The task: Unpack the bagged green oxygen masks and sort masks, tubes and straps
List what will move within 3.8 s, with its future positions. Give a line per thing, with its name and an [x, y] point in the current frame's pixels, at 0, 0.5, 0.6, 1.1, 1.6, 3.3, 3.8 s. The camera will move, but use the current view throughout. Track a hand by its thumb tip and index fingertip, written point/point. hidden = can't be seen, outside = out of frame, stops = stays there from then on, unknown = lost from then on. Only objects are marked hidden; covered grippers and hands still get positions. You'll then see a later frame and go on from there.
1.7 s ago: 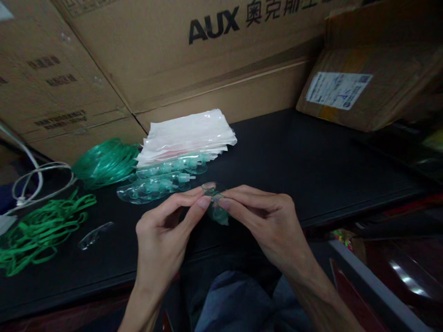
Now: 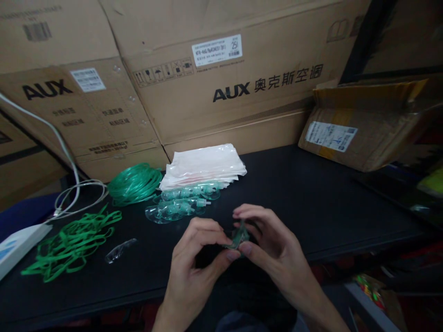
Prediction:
clear green oxygen mask: [239, 240] [230, 229] [230, 230] [233, 235] [230, 239] [220, 241] [220, 237]
left hand: [232, 248]/[231, 245] [226, 240]/[242, 234] [225, 240]/[238, 236] [225, 238]/[227, 237] [222, 240]/[228, 233] [215, 231]/[217, 227] [215, 224]/[214, 220]
right hand: [239, 243]/[241, 223] [230, 245]/[226, 217] [230, 242]/[224, 219] [242, 245]/[231, 220] [238, 241]/[230, 235] [248, 277]/[244, 272] unknown

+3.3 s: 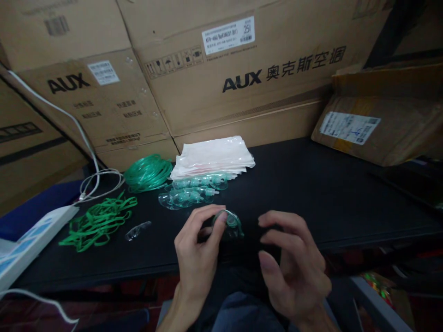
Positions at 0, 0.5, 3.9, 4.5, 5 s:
clear green oxygen mask: [229, 225] [229, 222] [224, 219] [222, 220] [220, 221]
left hand: [224, 216]/[226, 212] [225, 209]/[223, 207] [221, 208]/[220, 204] [220, 209]/[220, 205] [216, 211]/[217, 206]

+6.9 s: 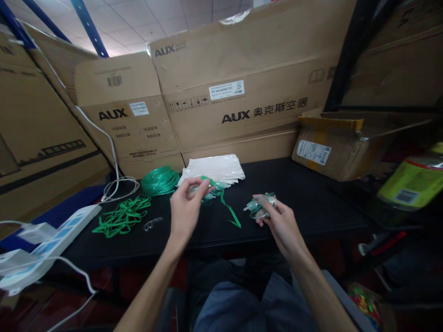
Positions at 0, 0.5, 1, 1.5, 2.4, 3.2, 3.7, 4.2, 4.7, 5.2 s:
clear green oxygen mask: [261, 206] [265, 211] [259, 261] [253, 260] [259, 231] [259, 237] [254, 237] [240, 232] [228, 232] [228, 233]
green elastic strap: [221, 196] [220, 226] [213, 222] [208, 220] [211, 216] [209, 225] [208, 226] [205, 218] [209, 211] [209, 211]
left hand: [207, 179]/[203, 181] [206, 218]/[202, 222] [201, 221]/[197, 226] [237, 241]/[242, 251] [240, 236]/[245, 234] [242, 243]/[244, 246] [237, 240]/[237, 247] [228, 231]/[232, 224] [223, 226]/[225, 219] [227, 231]/[226, 222]
right hand: [258, 198]/[252, 198] [261, 202]/[256, 205] [252, 250]/[242, 257] [248, 246]/[236, 251] [254, 225]/[250, 222] [251, 229]/[256, 233] [247, 233]/[247, 227] [238, 242]/[236, 218] [236, 227]/[228, 223] [227, 225]/[226, 226]

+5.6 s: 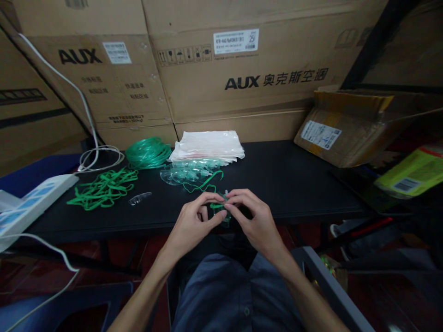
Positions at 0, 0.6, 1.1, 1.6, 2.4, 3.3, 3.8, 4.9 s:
clear green oxygen mask: [225, 211] [226, 208] [225, 209] [237, 201] [244, 195] [242, 181] [236, 182] [236, 186]
green elastic strap: [206, 188] [204, 191] [199, 195] [205, 186] [214, 199] [220, 193] [221, 190] [224, 192]
left hand: [225, 211]/[223, 202] [222, 213]/[223, 204] [223, 212]/[222, 204] [232, 207]/[228, 192] [219, 172]/[225, 172] [225, 177]/[225, 176] [223, 179]/[224, 178] [223, 180]/[224, 180]
right hand: [226, 205]/[224, 207] [244, 203]/[243, 206] [246, 205]/[245, 204] [234, 207]/[235, 184] [243, 202]/[242, 180] [238, 193]/[245, 177] [232, 194]/[233, 176] [231, 197]/[234, 180]

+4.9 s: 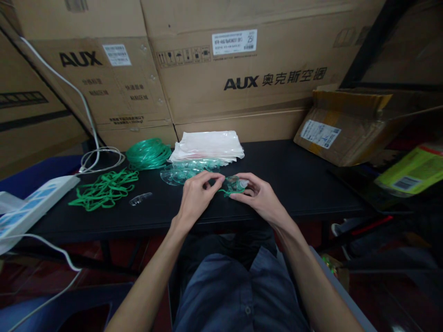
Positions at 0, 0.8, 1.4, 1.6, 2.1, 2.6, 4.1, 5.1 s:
clear green oxygen mask: [236, 185] [233, 186] [233, 188] [234, 186] [230, 181] [229, 184] [240, 188] [240, 193]
green elastic strap: [224, 192] [225, 192] [221, 190] [223, 190] [222, 190] [224, 186] [220, 209] [219, 218]
left hand: [223, 179]/[224, 179] [225, 181]/[228, 176] [234, 193]/[234, 187] [237, 197]/[235, 186] [232, 195]/[231, 186] [230, 193]/[229, 184] [184, 156]/[188, 163] [138, 129]/[131, 127]
right hand: [231, 196]/[233, 180] [242, 192]/[232, 179] [235, 189]/[236, 188] [235, 188]/[235, 190] [238, 188]/[236, 190] [254, 178]/[255, 180] [244, 178]/[235, 178] [240, 182]/[233, 182]

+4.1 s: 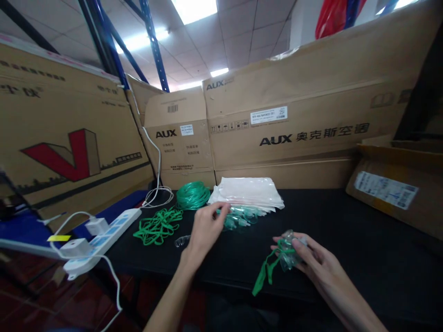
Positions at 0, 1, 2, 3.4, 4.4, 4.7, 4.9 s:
clear green oxygen mask: [288, 250] [289, 257] [369, 280] hidden [328, 296] [342, 313] [343, 295]
green elastic strap: [266, 272] [265, 285] outside hidden [316, 330] outside outside
coiled green oxygen tube: hidden [194, 191] [298, 252] [272, 255] [264, 251] [266, 245] [273, 250]
left hand: [229, 206]/[231, 211] [192, 175]/[186, 173] [316, 271]/[311, 270] [288, 277]/[284, 270] [294, 257]/[293, 261] [291, 260]/[288, 258] [292, 265]/[291, 262]
right hand: [292, 239]/[280, 235] [287, 242]/[278, 239] [349, 247]/[342, 256] unknown

